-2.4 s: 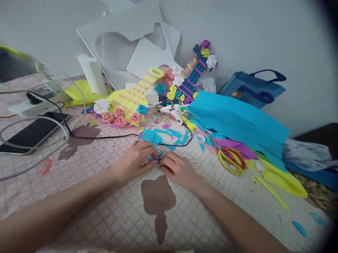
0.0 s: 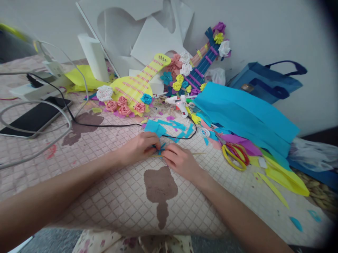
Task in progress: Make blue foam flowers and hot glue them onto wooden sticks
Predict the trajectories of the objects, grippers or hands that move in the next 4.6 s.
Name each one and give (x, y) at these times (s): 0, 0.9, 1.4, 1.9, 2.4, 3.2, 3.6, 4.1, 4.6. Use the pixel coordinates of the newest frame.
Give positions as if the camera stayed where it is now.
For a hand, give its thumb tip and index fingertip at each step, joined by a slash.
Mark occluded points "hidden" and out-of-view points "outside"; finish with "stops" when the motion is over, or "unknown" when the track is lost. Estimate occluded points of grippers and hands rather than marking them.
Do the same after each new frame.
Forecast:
thin wooden stick: (193, 154) (159, 156) (159, 154) (159, 155) (159, 155) (159, 155) (194, 156) stops

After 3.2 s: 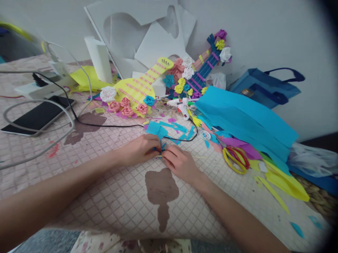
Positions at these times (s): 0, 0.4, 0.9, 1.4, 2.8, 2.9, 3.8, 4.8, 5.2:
thin wooden stick: (161, 157) (196, 158) stops

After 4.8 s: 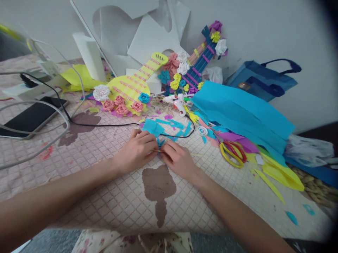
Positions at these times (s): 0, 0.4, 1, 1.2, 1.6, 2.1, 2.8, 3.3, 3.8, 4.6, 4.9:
thin wooden stick: (193, 155) (192, 155) (192, 155) (192, 154) (192, 155) (193, 156) (193, 156) (193, 157) (193, 156) (193, 151) (191, 147)
left hand: (163, 151)/(162, 152) (162, 152)/(160, 154) (162, 152)/(161, 155) (162, 152)/(161, 155) (161, 153)/(162, 155) (159, 157)/(164, 158) (161, 155)/(163, 156) (161, 155)/(162, 157) (164, 154)/(163, 155) stops

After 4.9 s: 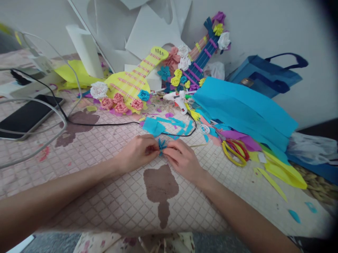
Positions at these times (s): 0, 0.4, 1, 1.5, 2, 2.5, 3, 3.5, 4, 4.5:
thin wooden stick: (193, 146) (195, 151) (196, 152) (196, 154) stops
left hand: (164, 152)/(163, 155) (163, 153)/(163, 156) (167, 153)/(166, 154) (167, 153)/(165, 156) (167, 154)/(165, 155) (168, 153)/(163, 156) (168, 153)/(163, 156) (168, 153)/(163, 156) (171, 153)/(163, 157) (167, 154)/(164, 156)

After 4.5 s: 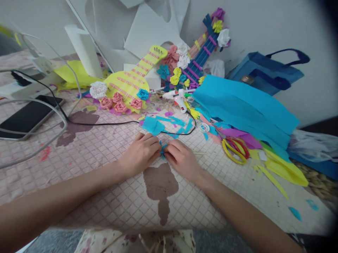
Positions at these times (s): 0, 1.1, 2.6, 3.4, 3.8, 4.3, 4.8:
small blue flower with thin petals: (163, 149) (163, 148) (158, 147) (152, 152) stops
thin wooden stick: (195, 153) (172, 152) (218, 156) hidden hidden (198, 130) (198, 130)
white hot glue gun: (177, 97) (177, 97) (177, 97) (175, 94) (186, 81) (196, 131) (184, 144)
left hand: (167, 152)/(164, 154) (166, 153)/(165, 155) (160, 152)/(160, 155) (153, 157)/(153, 161) (152, 156)/(152, 160) (153, 157)/(155, 158) (153, 156)/(156, 157)
right hand: (172, 153)/(171, 157) (183, 154)/(184, 158) (219, 145)/(222, 147) (184, 105)/(188, 103) (190, 92)/(192, 94) (202, 147)/(205, 152) (193, 159)/(195, 158)

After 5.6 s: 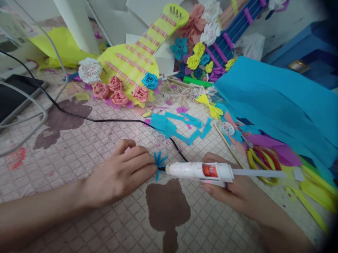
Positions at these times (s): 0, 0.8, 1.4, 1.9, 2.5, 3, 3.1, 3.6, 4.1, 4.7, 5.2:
small blue flower with thin petals: (159, 164) (159, 165) (159, 166) (164, 166) (163, 165) (164, 165) (165, 166) (164, 167) (163, 167) (165, 165) (167, 164)
white hot glue gun: (203, 172) (202, 174) (204, 174) (215, 163) (203, 108) (208, 108) stops
left hand: (159, 174)/(162, 173) (159, 173)/(163, 174) (161, 173)/(163, 174) (162, 169)/(164, 172) (162, 169)/(163, 173) (163, 169)/(163, 172) (163, 169)/(163, 172) (163, 169)/(164, 172) (164, 169)/(164, 172) (166, 167)/(171, 164) (166, 166)/(173, 159)
right hand: (208, 183)/(218, 186) (209, 185)/(221, 190) (211, 183)/(222, 187) (218, 174)/(223, 175) (208, 116)/(209, 111) (221, 129)/(227, 123) (204, 148)/(205, 145) (177, 173)/(176, 172) (177, 171)/(174, 174) (179, 170)/(176, 169) (181, 174)/(175, 164)

